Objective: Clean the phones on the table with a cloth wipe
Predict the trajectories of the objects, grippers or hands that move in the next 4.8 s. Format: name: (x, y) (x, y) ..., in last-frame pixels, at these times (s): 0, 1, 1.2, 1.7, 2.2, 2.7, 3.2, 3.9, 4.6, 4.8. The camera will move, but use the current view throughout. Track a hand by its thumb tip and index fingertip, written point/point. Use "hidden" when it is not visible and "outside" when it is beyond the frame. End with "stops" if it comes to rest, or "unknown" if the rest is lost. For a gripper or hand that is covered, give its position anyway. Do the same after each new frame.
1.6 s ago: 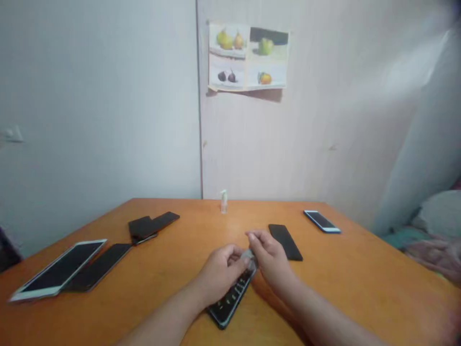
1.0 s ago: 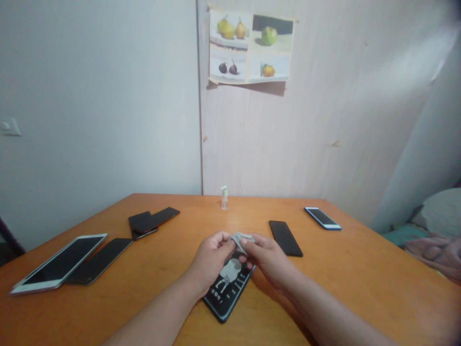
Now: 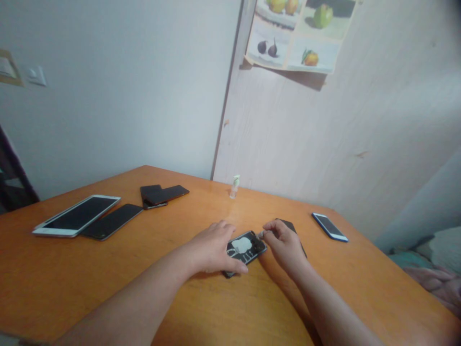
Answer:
small white cloth wipe: (261, 235) (244, 238) (240, 238) (244, 233) (245, 235) (247, 237) (256, 237) (243, 250) (249, 245) (236, 255)
left hand: (245, 275)/(238, 239) (240, 276)/(230, 248) (239, 277)/(231, 247) (241, 279)/(232, 245) (240, 275)/(231, 239) (242, 278)/(231, 246) (242, 279)/(230, 247) stops
right hand: (265, 234)/(264, 231) (242, 257)/(232, 246) (245, 250)/(238, 240) (248, 243)/(243, 234) (242, 248)/(236, 236) (250, 247)/(248, 235) (257, 253)/(254, 239) (250, 271)/(244, 252) (254, 267)/(245, 250) (248, 276)/(233, 260)

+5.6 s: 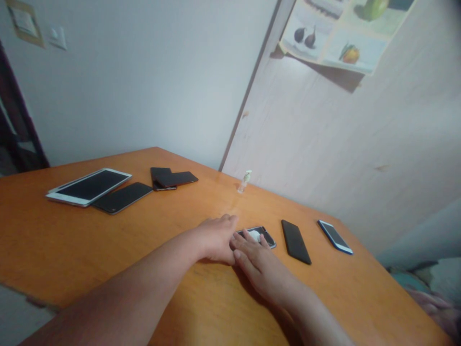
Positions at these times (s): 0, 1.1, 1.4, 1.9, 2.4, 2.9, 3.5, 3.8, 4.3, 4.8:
small white cloth wipe: hidden (261, 227) (238, 230) (250, 233) (264, 236) (270, 238) (275, 242) (272, 244) (254, 250) (242, 250)
left hand: (239, 260)/(240, 225) (243, 267)/(239, 226) (243, 262)/(237, 233) (244, 266)/(235, 240) (244, 266)/(235, 239) (244, 266)/(235, 240) (245, 266)/(236, 239) (245, 266)/(237, 241) stops
right hand: (238, 254)/(228, 241) (260, 235)/(258, 226) (246, 248)/(239, 234) (254, 252)/(249, 236) (263, 253)/(258, 239) (268, 252)/(263, 239) (272, 252)/(270, 249) (267, 257)/(268, 259) (258, 264)/(253, 264) (252, 268)/(241, 266)

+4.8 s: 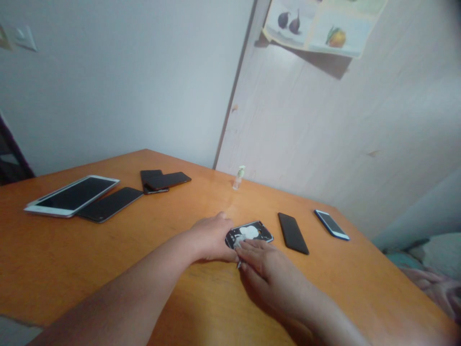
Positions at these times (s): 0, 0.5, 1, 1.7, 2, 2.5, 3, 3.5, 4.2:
small white cloth wipe: (238, 247) (241, 244) (232, 241) (254, 221) (234, 225) (266, 232) stops
left hand: (243, 261)/(233, 240) (240, 261)/(231, 239) (239, 261)/(231, 241) (240, 262)/(234, 229) (239, 260)/(236, 226) (241, 263)/(235, 238) stops
right hand: (248, 264)/(238, 263) (248, 269)/(236, 256) (240, 260)/(227, 247) (254, 231)/(251, 223) (239, 240)/(231, 228) (265, 242)/(259, 238) (268, 241)/(264, 245) (270, 239)/(269, 245) (268, 241)/(264, 241)

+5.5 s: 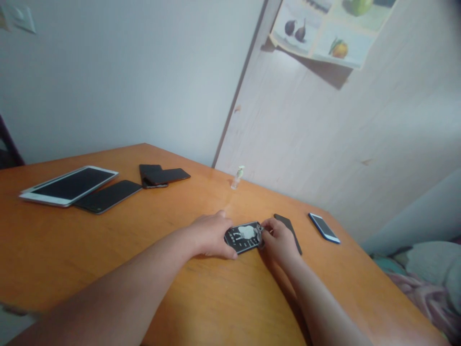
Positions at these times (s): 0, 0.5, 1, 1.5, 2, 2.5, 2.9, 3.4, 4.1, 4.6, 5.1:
phone in black cartoon case: (244, 237) (244, 237) (238, 238) (243, 238) (244, 238) (244, 238) (247, 237) (248, 235) (244, 234) (243, 231) (247, 227)
small white cloth wipe: (262, 232) (253, 226) (238, 225) (251, 225) (253, 230) (258, 234) (252, 244) (239, 245) (261, 230) (259, 227) (261, 224)
left hand: (238, 260)/(232, 236) (239, 260)/(231, 236) (237, 260)/(233, 226) (236, 262)/(234, 221) (236, 261)/(232, 228) (236, 260)/(229, 237) (235, 258)/(231, 237) (235, 257)/(230, 239) (233, 254)/(230, 235) (229, 247)/(231, 229) (236, 232)/(236, 215)
right hand: (264, 231)/(261, 230) (254, 232)/(251, 224) (242, 235)/(237, 227) (251, 234)/(249, 225) (254, 243)/(249, 231) (258, 248)/(251, 245) (252, 259)/(251, 263) (246, 262)/(242, 267) (261, 238)/(262, 246) (263, 229)/(259, 228) (263, 228)/(259, 225)

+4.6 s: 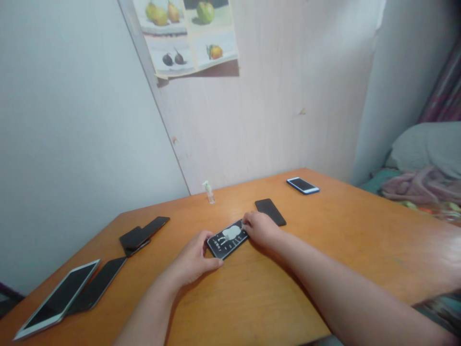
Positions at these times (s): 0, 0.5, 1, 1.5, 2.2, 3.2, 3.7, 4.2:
phone in black cartoon case: (228, 239) (229, 234) (232, 227) (225, 231) (233, 229) stops
small white cloth wipe: (244, 225) (244, 222) (252, 207) (226, 233) (249, 211) (237, 223) stops
left hand: (221, 261)/(218, 244) (219, 246)/(216, 230) (219, 236)/(217, 241) (223, 239)/(222, 244) stops
right hand: (247, 225)/(245, 225) (247, 224)/(244, 223) (252, 204)/(249, 206) (230, 225)/(227, 227) (249, 209)/(247, 213) (242, 216)/(240, 220) (235, 220)/(234, 223) (238, 217)/(236, 220)

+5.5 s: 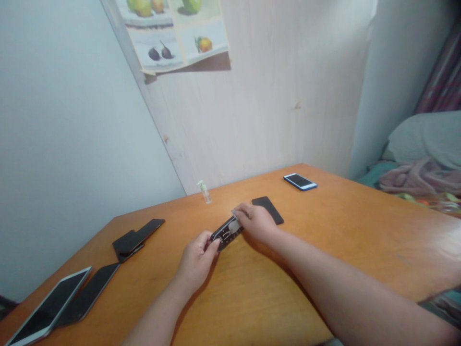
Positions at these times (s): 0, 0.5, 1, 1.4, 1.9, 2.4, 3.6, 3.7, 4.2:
phone in black cartoon case: (229, 231) (227, 232) (230, 228) (222, 226) (219, 221) (216, 214) (222, 216) stops
small white cloth wipe: (235, 215) (231, 224) (247, 207) (246, 220) (242, 207) (224, 221) (245, 197) stops
left hand: (220, 242)/(217, 249) (219, 242)/(218, 249) (217, 241)/(217, 247) (209, 234)/(207, 239) (205, 231)/(203, 236) (207, 232)/(204, 234) (213, 233)/(210, 238) stops
right hand: (237, 214)/(235, 215) (232, 217)/(229, 219) (249, 204)/(247, 210) (249, 217)/(250, 222) (243, 203)/(243, 211) (224, 221)/(228, 228) (239, 202)/(244, 206) (236, 209)/(240, 212) (239, 199)/(243, 209)

